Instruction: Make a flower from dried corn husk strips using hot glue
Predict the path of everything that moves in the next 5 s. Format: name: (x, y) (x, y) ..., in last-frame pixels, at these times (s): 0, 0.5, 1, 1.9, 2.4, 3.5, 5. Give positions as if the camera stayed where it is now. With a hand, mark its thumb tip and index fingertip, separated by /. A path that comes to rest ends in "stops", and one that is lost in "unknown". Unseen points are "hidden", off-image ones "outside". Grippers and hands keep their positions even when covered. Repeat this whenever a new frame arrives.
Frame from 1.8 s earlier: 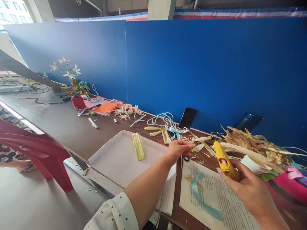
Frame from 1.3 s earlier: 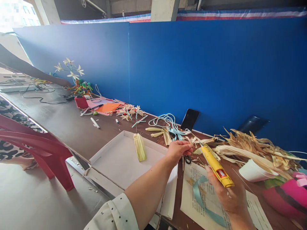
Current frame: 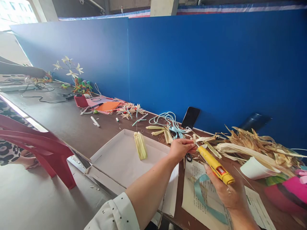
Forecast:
yellow hot glue gun: (216, 166) (216, 166) (216, 166) (215, 166) (213, 166) (214, 166) (226, 179)
right hand: (207, 166)/(207, 166) (207, 167)/(207, 164) (207, 167)/(207, 164) (208, 166)/(208, 165) (208, 166)/(208, 164) (208, 167)/(208, 167) (225, 184)/(227, 176)

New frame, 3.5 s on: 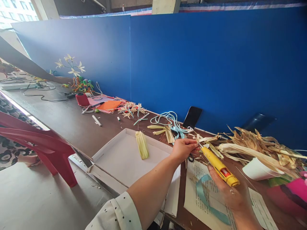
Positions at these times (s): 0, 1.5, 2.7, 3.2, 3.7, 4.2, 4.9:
yellow hot glue gun: (220, 167) (231, 180) (254, 204) stops
small corn husk petal: hidden hidden (197, 160) (202, 156) (207, 147) (205, 147) (203, 145)
right hand: (210, 167)/(211, 168) (227, 185)/(229, 177) (196, 157)/(202, 160) (203, 153)/(203, 156) (214, 147)/(214, 147) (208, 149)/(210, 147) (200, 147)/(206, 142)

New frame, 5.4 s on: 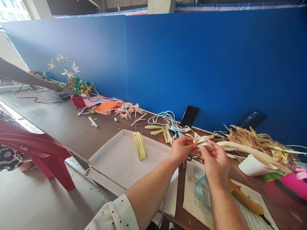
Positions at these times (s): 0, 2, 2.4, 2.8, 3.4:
right hand: (200, 144)/(207, 140) (202, 145)/(204, 145) stops

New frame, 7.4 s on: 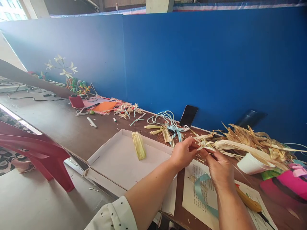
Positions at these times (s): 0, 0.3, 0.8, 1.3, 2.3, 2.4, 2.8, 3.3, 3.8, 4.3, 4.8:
corn husk flower: (202, 144) (201, 147) (196, 148) (196, 148) (198, 147) (198, 147) (197, 148) (196, 148) (196, 148) (196, 147) (201, 142)
left hand: (200, 151)/(200, 144) (188, 143)/(188, 138) (194, 136)/(192, 145) (196, 140)/(190, 145) (198, 140)/(186, 122) (199, 142)/(189, 124) (195, 140)/(187, 126) (193, 140)/(187, 125) (192, 140)/(187, 125) (191, 138)/(183, 126) (183, 129)/(172, 124)
right hand: (201, 148)/(201, 146) (204, 150)/(203, 150) (196, 152)/(195, 153) (195, 151)/(195, 152) (197, 152)/(194, 151) (196, 152)/(193, 151) (197, 151)/(194, 150) (196, 151)/(193, 153) (195, 151)/(193, 152) (195, 151)/(193, 150) (199, 149)/(196, 149)

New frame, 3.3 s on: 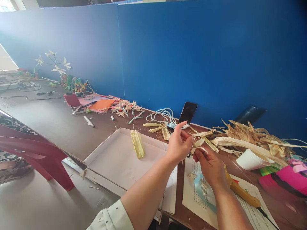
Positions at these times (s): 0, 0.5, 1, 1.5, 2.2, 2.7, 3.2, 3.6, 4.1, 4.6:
corn husk flower: (197, 146) (197, 145) (197, 145) (201, 140) (196, 144) (193, 143) (193, 143) (191, 140) (188, 131) (191, 133)
left hand: (193, 138)/(187, 123) (192, 138)/(187, 122) (191, 136)/(183, 123) (183, 127)/(171, 122) (197, 143)/(192, 132) (192, 142)/(190, 133) (191, 141)/(189, 133) (191, 136)/(188, 130) (188, 130)/(183, 124) (191, 129)/(186, 125)
right hand: (196, 149)/(193, 151) (195, 149)/(193, 150) (195, 149)/(193, 148) (200, 146)/(196, 146) (194, 148)/(190, 146) (192, 146)/(188, 147) (191, 146)/(192, 142) (190, 141)/(188, 140) (187, 133)/(185, 133) (191, 136)/(188, 135)

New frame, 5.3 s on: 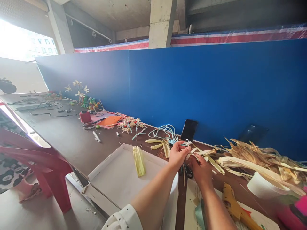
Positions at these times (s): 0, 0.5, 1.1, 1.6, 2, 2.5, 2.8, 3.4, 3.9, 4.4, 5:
corn husk flower: (191, 153) (189, 153) (197, 152) (197, 152) (195, 152) (195, 152) (195, 152) (193, 153) (182, 161) stops
left hand: (191, 146)/(185, 142) (187, 148)/(182, 142) (195, 150)/(190, 144) (196, 149)/(190, 144) (199, 155)/(192, 147) (200, 157)/(193, 149) (200, 156)/(192, 149) (182, 139)/(178, 137) (186, 147)/(189, 149) (186, 152)/(188, 149) (189, 154)/(189, 152)
right hand: (190, 155)/(189, 154) (189, 156)/(187, 153) (195, 154)/(194, 153) (196, 154)/(194, 153) (196, 157)/(194, 153) (195, 157)/(194, 153) (195, 155)/(194, 154) (192, 154)/(191, 154) (183, 163)/(179, 161) stops

